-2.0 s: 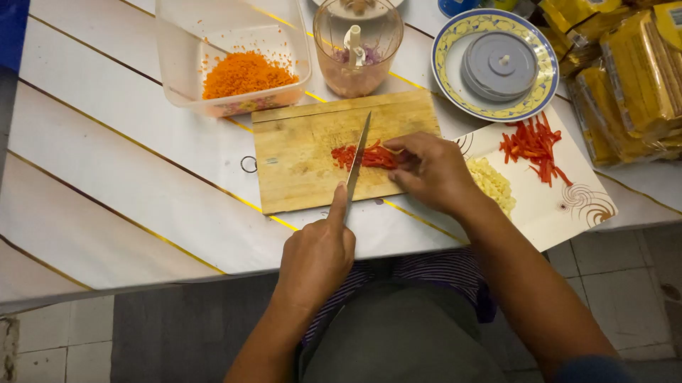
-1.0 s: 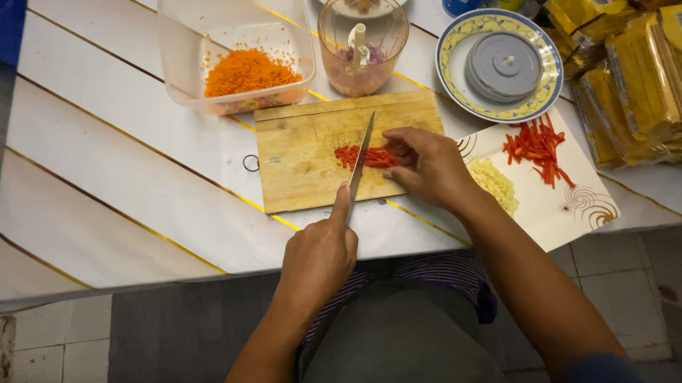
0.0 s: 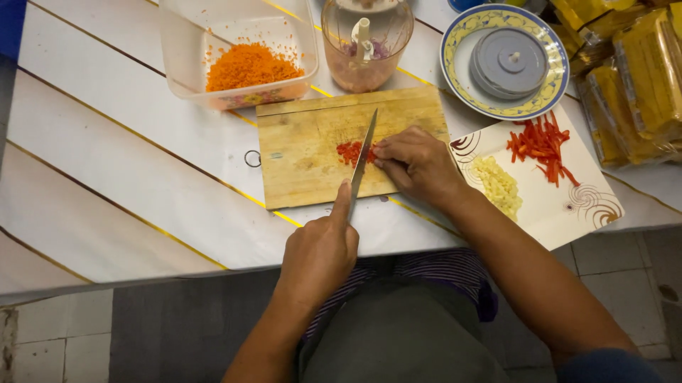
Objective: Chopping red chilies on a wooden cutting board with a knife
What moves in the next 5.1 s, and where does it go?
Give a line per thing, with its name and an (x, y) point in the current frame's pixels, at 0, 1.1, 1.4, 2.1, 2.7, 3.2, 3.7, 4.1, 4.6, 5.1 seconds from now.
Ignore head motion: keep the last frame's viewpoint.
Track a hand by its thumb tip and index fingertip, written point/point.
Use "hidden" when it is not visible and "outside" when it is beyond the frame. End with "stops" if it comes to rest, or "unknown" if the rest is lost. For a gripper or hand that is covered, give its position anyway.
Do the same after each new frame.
kitchen knife: (361, 162) (365, 161) (370, 154) stops
left hand: (343, 228)/(344, 182) (354, 225)/(352, 178) (355, 228)/(353, 178) (356, 224)/(355, 175) (356, 228)/(355, 181) (358, 226)/(357, 177) (356, 224)/(355, 177) (359, 230)/(357, 182) (356, 225)/(354, 181) (354, 226)/(354, 178)

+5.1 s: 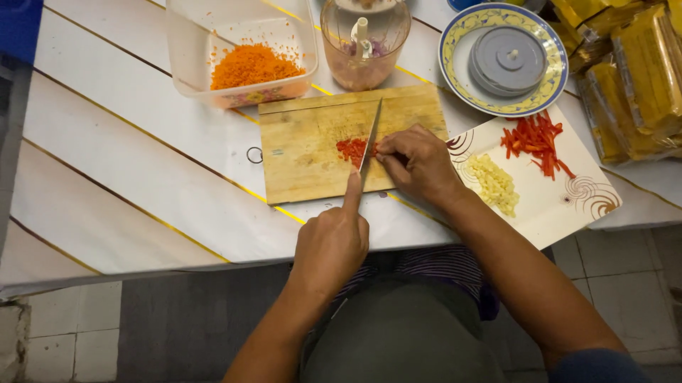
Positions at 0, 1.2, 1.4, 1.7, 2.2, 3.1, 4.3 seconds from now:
left hand: (352, 219)/(353, 173) (359, 220)/(357, 177) (363, 205)/(359, 162) (348, 215)/(345, 170) (344, 215)/(341, 172) (342, 220)/(339, 176) (347, 217)/(346, 175)
right hand: (381, 156)/(380, 155) (382, 156)/(381, 154) (380, 156)/(379, 154) (379, 155)/(380, 157) (373, 153)/(375, 153) (364, 155)/(364, 152) (370, 156)/(367, 153)

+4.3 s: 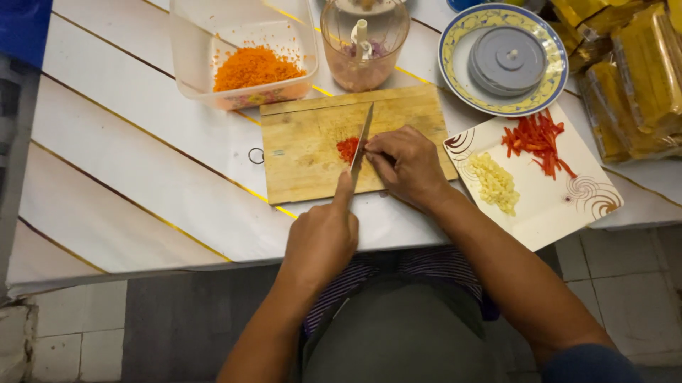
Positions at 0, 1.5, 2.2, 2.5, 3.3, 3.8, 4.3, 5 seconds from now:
bunch of red chili strips: (365, 149) (379, 153) (373, 148) stops
right hand: (369, 156)/(366, 153) (394, 171)/(392, 136) (363, 175)/(369, 135) (364, 155)/(360, 142) (374, 155)/(372, 150) stops

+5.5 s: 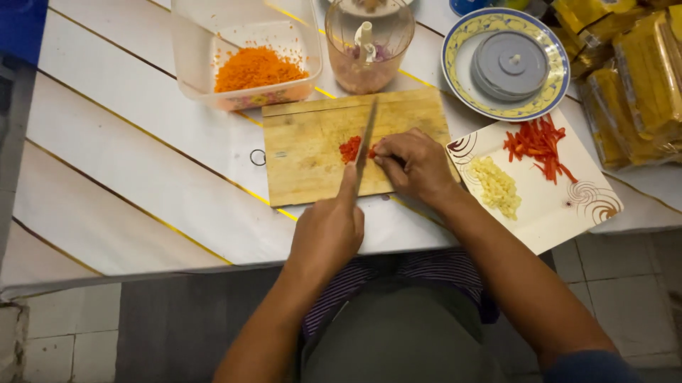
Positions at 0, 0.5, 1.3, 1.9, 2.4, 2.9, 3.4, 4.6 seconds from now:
left hand: (353, 208)/(350, 164) (356, 220)/(355, 174) (361, 210)/(358, 165) (363, 210)/(359, 167) (354, 207)/(350, 163) (356, 220)/(357, 177) (357, 220)/(358, 175) (348, 215)/(343, 174)

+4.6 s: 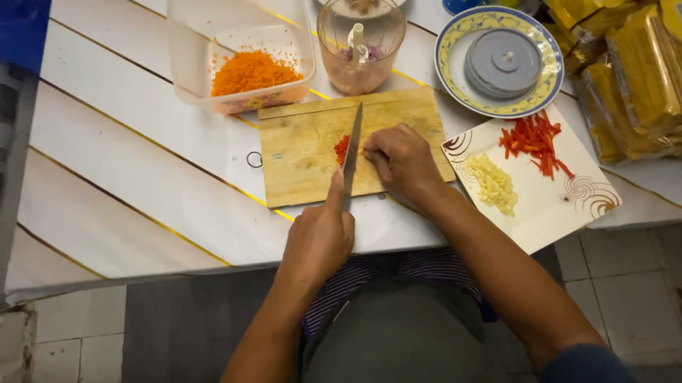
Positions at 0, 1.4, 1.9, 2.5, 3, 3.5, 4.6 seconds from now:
kitchen knife: (351, 155) (363, 144) (358, 154) (356, 149) (363, 153) (359, 156) (363, 150)

